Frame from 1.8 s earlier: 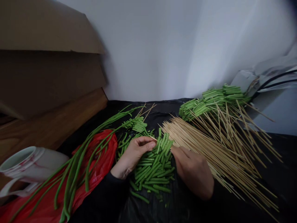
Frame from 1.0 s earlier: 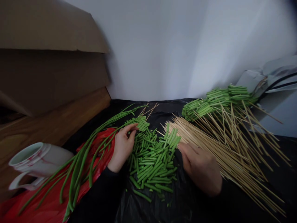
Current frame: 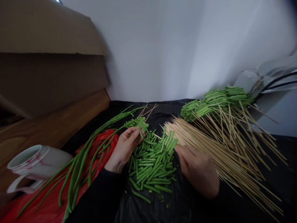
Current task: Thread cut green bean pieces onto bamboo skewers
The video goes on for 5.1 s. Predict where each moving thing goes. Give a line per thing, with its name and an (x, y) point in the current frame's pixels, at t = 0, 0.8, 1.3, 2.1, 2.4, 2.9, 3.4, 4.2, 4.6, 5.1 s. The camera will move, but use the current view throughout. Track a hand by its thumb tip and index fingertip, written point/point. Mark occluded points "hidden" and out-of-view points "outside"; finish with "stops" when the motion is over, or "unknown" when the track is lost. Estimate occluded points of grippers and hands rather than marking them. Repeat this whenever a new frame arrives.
bamboo skewer with green bean pieces: (169, 142) (167, 146) (167, 146) (166, 147) (166, 148) (167, 145) (168, 142) (167, 143) (167, 144) (166, 145)
cut green bean piece: (141, 133) (148, 138) (149, 137) (150, 140) (155, 147) (156, 141) hidden hidden hidden hidden
left hand: (141, 131)/(141, 130) (149, 138)/(151, 134) (149, 139)/(151, 135) (151, 140)/(150, 140) (155, 144)/(154, 142) (153, 140)/(153, 138) (149, 143)/(152, 140) (146, 135)/(147, 129) (149, 137)/(152, 135) (149, 138)/(149, 136)
right hand: (181, 152)/(175, 152) (178, 156)/(172, 153) (177, 156)/(172, 153) (177, 156)/(171, 155) (176, 157)/(170, 156) (178, 155)/(173, 155) (179, 152)/(174, 151) (179, 153)/(173, 152) (179, 154)/(172, 151) (178, 156)/(172, 154)

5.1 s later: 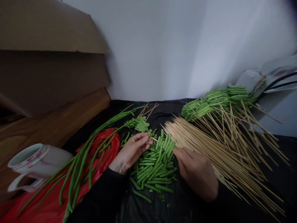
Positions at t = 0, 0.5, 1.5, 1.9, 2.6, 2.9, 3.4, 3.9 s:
cut green bean piece: (149, 135) (150, 136) (156, 143) hidden hidden hidden hidden hidden
left hand: (150, 138)/(150, 136) (150, 138)/(151, 138) (157, 142)/(155, 143) (146, 133)/(147, 132) (146, 145)/(143, 146) (145, 139)/(145, 140) (141, 136)/(142, 131) (140, 135)/(146, 129)

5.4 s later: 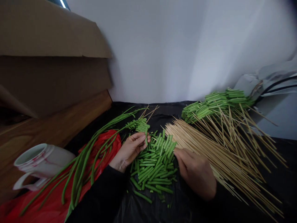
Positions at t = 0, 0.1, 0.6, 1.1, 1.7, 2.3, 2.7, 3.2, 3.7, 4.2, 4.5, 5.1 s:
cut green bean piece: (146, 137) (147, 137) (150, 136) (150, 137) (152, 139) (153, 139) (154, 141) (155, 143) (156, 143) hidden hidden hidden
left hand: (147, 137)/(148, 135) (147, 137)/(149, 136) (150, 139)/(151, 140) (150, 140)/(151, 140) (152, 143)/(152, 143) (153, 141)/(153, 143) (154, 144)/(154, 146) (155, 144)/(154, 144) (155, 143)/(154, 141) (150, 139)/(152, 137) (150, 139)/(152, 138) (152, 140)/(153, 141)
right hand: (179, 155)/(173, 155) (178, 156)/(172, 155) (178, 156)/(173, 158) (178, 157)/(172, 157) (178, 158)/(172, 158) (179, 158)/(174, 159) (178, 159)/(173, 160) (177, 158)/(173, 158) (178, 157)/(174, 160) (177, 157)/(174, 160) (178, 157)/(173, 159) (179, 159)/(175, 163)

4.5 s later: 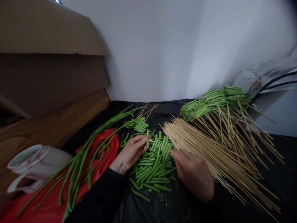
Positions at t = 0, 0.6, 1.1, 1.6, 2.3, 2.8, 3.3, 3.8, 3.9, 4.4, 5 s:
cut green bean piece: (148, 139) (149, 139) (150, 140) (151, 141) (153, 143) (154, 144) hidden hidden hidden hidden hidden
left hand: (148, 139)/(150, 138) (150, 139)/(151, 140) (151, 141)/(152, 142) (153, 142)/(153, 142) (154, 144)/(154, 144) (155, 144)/(154, 143) (147, 136)/(151, 138) (144, 142)/(146, 142) (145, 143)/(144, 143) (146, 141)/(146, 140) (148, 139)/(149, 137)
right hand: (176, 156)/(172, 158) (177, 158)/(173, 162) (177, 159)/(173, 162) (178, 159)/(173, 164) (177, 160)/(174, 165) (176, 159)/(172, 163) (177, 156)/(174, 159) (179, 155)/(174, 155) (179, 155)/(174, 156) (179, 155)/(173, 155) (177, 158)/(172, 159)

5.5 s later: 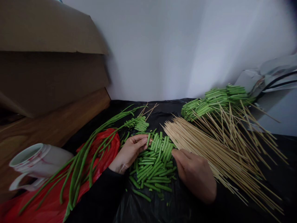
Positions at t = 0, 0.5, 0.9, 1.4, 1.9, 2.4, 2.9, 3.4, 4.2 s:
bamboo skewer with green bean pieces: (163, 146) (163, 146) (163, 146) (162, 147) (162, 147) (162, 147) (162, 145) (155, 137) (141, 122)
left hand: (149, 140)/(150, 137) (150, 140)/(151, 139) (151, 140)/(151, 139) (153, 141)/(153, 143) (153, 142)/(152, 143) (153, 142)/(152, 143) (153, 144)/(149, 143) (146, 137)/(141, 137) (142, 126)/(137, 123)
right hand: (179, 157)/(173, 159) (178, 158)/(173, 160) (177, 157)/(173, 161) (177, 158)/(174, 162) (177, 159)/(174, 163) (177, 157)/(174, 161) (179, 152)/(176, 152) (183, 145)/(181, 134) (186, 149)/(177, 142)

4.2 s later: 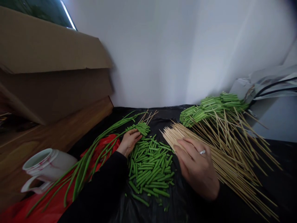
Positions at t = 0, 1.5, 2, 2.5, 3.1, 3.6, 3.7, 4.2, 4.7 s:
bamboo skewer: hidden (189, 157) (188, 143) (184, 142) (171, 148) (169, 148) stops
left hand: (142, 132)/(138, 129) (149, 142)/(152, 141) (154, 149)/(156, 149) (166, 149)/(167, 148) (151, 143)/(153, 142) (151, 142)/(153, 141) (151, 143)/(154, 141) (154, 145)/(155, 143) (154, 145)/(154, 143)
right hand: (181, 154)/(173, 148) (186, 155)/(189, 159) (184, 146)/(184, 144) (188, 148)/(180, 139) (181, 155)/(174, 148) (175, 153)/(168, 146) (176, 154)/(169, 146) (174, 155)/(168, 147) (174, 156)/(169, 148)

